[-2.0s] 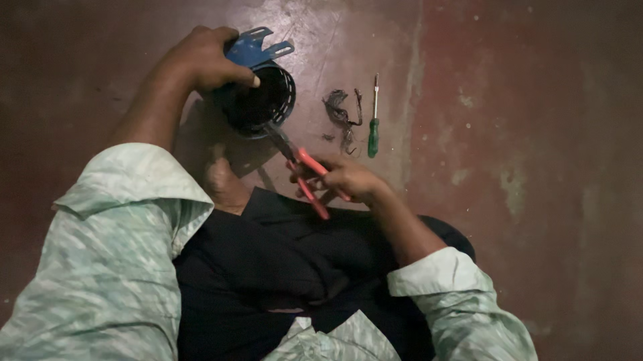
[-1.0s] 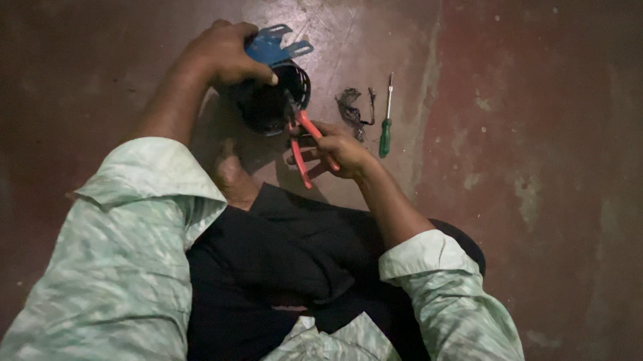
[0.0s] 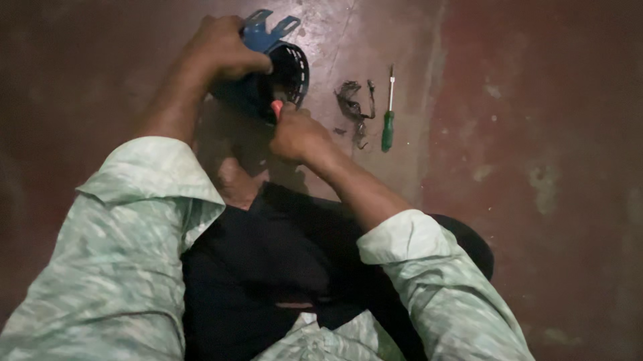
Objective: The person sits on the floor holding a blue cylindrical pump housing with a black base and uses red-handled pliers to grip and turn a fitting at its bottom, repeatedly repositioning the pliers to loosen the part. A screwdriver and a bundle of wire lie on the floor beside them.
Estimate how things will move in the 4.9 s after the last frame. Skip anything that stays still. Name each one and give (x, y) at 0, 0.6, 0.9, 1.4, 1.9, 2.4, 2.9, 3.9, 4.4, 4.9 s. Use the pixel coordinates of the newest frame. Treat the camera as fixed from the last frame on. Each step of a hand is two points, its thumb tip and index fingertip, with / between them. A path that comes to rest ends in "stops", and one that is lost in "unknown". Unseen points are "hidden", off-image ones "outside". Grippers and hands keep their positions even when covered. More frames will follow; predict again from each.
blue cylindrical pump housing: (263, 68) (263, 70) (264, 70) (271, 74) (273, 78) (266, 76) (265, 78) (266, 79) (264, 84) (262, 84)
red-handled pliers: (278, 110) (283, 107) (290, 102) (291, 125) (299, 137) (310, 135) (298, 142) (279, 138) (266, 146) (265, 148)
left hand: (266, 67)/(242, 35) (259, 70)/(244, 44) (260, 69)/(249, 41) (269, 78)/(259, 48) (272, 81)/(261, 47) (266, 85)/(258, 34) (263, 90)/(255, 30) (265, 100)/(257, 34) (264, 126)/(269, 45) (259, 119)/(269, 45)
right hand: (283, 141)/(294, 110) (283, 123)/(289, 113) (292, 116)/(294, 107) (297, 152)/(290, 121) (313, 156)/(294, 129) (327, 159)/(308, 131) (325, 153)/(289, 136) (288, 146)/(271, 135) (261, 156)/(258, 153) (257, 161)/(261, 146)

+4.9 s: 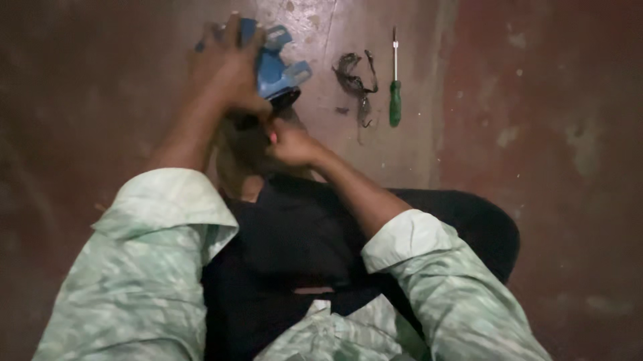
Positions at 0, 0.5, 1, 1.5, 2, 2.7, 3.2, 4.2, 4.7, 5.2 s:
blue cylindrical pump housing: (259, 70) (243, 56) (247, 54) (246, 58) (252, 65) (252, 62) (249, 54) (257, 56) (260, 57) (264, 57)
red-handled pliers: (273, 135) (281, 123) (280, 121) (274, 117) (263, 128) (274, 118) (309, 145) (296, 134) (292, 131) (275, 136)
left hand: (261, 108)/(261, 26) (234, 77)/outside (238, 77)/outside (242, 86)/(230, 4) (255, 109)/(254, 24) (245, 99)/(243, 19) (240, 77)/outside (254, 85)/(248, 1) (259, 90)/(254, 6) (264, 88)/(263, 14)
right hand: (267, 150)/(269, 134) (304, 140)/(272, 113) (316, 132)/(271, 120) (281, 126)/(262, 119) (262, 143)/(262, 116) (290, 135)/(261, 115) (338, 162)/(303, 133) (324, 147)/(286, 125) (304, 146)/(282, 125) (285, 154)/(273, 154)

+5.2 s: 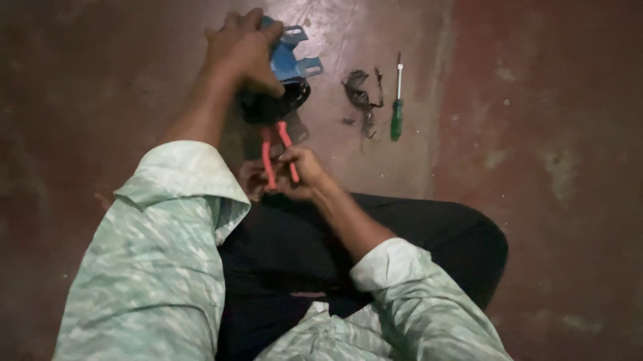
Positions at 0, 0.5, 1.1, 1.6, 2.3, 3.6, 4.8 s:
blue cylindrical pump housing: (275, 66) (272, 64) (281, 64) (273, 69) (264, 71) (260, 88) (284, 56)
red-handled pliers: (276, 142) (301, 138) (306, 116) (312, 133) (316, 154) (315, 151) (318, 146)
left hand: (273, 94)/(278, 27) (268, 91)/(267, 13) (281, 90)/(281, 20) (274, 103)/(279, 32) (296, 75)/(284, 27) (269, 123)/(259, 36) (285, 17)/outside
right hand: (284, 160)/(273, 159) (314, 171)/(308, 152) (314, 134)/(315, 128) (327, 152)/(324, 138) (325, 172)/(323, 155) (329, 168)/(332, 162) (330, 169)/(317, 158)

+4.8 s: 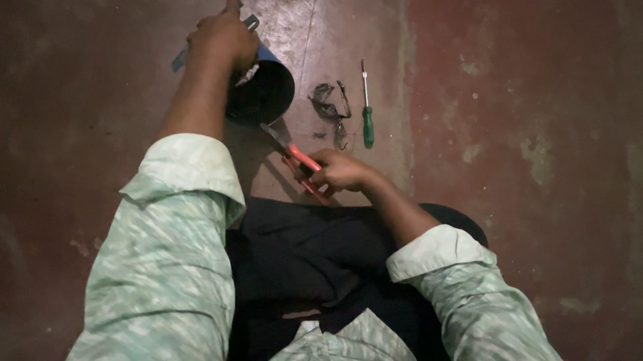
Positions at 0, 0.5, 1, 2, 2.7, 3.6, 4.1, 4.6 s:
blue cylindrical pump housing: (251, 76) (254, 74) (255, 77) (241, 76) (243, 76) (248, 91) (269, 90) (254, 95)
red-handled pliers: (296, 160) (301, 155) (293, 147) (273, 147) (280, 141) (287, 146) stops
left hand: (246, 38)/outside (250, 43)/(238, 6) (253, 46)/(244, 5) (217, 43)/(216, 14) (221, 40)/outside (239, 35)/(227, 27) outside (227, 24)/(225, 20)
right hand: (311, 182)/(298, 172) (318, 180)/(301, 166) (303, 172)/(290, 163) (282, 178)/(279, 163) (290, 172)/(278, 156) (295, 173)/(289, 164) (290, 176)/(288, 143) (296, 169)/(300, 157)

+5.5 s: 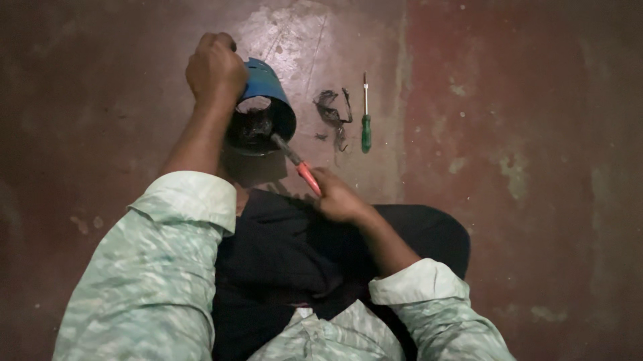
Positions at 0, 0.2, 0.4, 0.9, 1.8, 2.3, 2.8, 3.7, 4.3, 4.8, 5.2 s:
red-handled pliers: (303, 169) (299, 163) (293, 160) (275, 173) (292, 159) (274, 177) (281, 166) (269, 175) (263, 180) (272, 182) (267, 174)
left hand: (223, 55)/(229, 48) (216, 52)/(222, 47) (221, 53)/(228, 49) (230, 42)/(234, 38) (217, 53)/(223, 50) (225, 60)/(232, 55) (243, 67)/(247, 59) (228, 70)/(233, 66) (225, 62)/(229, 59) (227, 67)/(232, 61) (227, 69)/(232, 64)
right hand: (315, 200)/(304, 166) (314, 197)/(297, 164) (310, 194)/(292, 165) (286, 189)/(286, 174) (308, 198)/(298, 167) (293, 200)/(284, 179) (294, 191)/(295, 169) (296, 191)/(261, 176) (269, 212)/(269, 185) (282, 215)/(276, 184) (299, 195)/(257, 174)

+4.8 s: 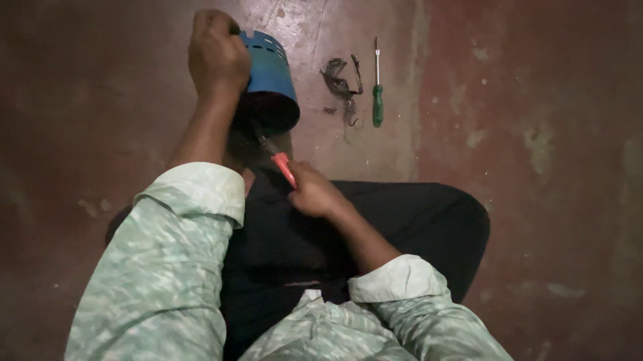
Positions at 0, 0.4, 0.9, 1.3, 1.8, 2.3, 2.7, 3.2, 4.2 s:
blue cylindrical pump housing: (263, 80) (261, 82) (262, 81) (262, 81) (268, 79) (269, 70) (264, 59) (258, 64) (258, 65)
red-handled pliers: (279, 160) (273, 152) (275, 148) (274, 146) (277, 146) (280, 140) (283, 128) (283, 147) (274, 137)
right hand: (291, 194)/(283, 162) (308, 174)/(263, 153) (299, 162)/(267, 145) (279, 171)/(273, 160) (283, 175)/(288, 157) (281, 165)/(288, 147) (282, 155)/(290, 143) (291, 163)/(277, 148) (285, 151)/(265, 134)

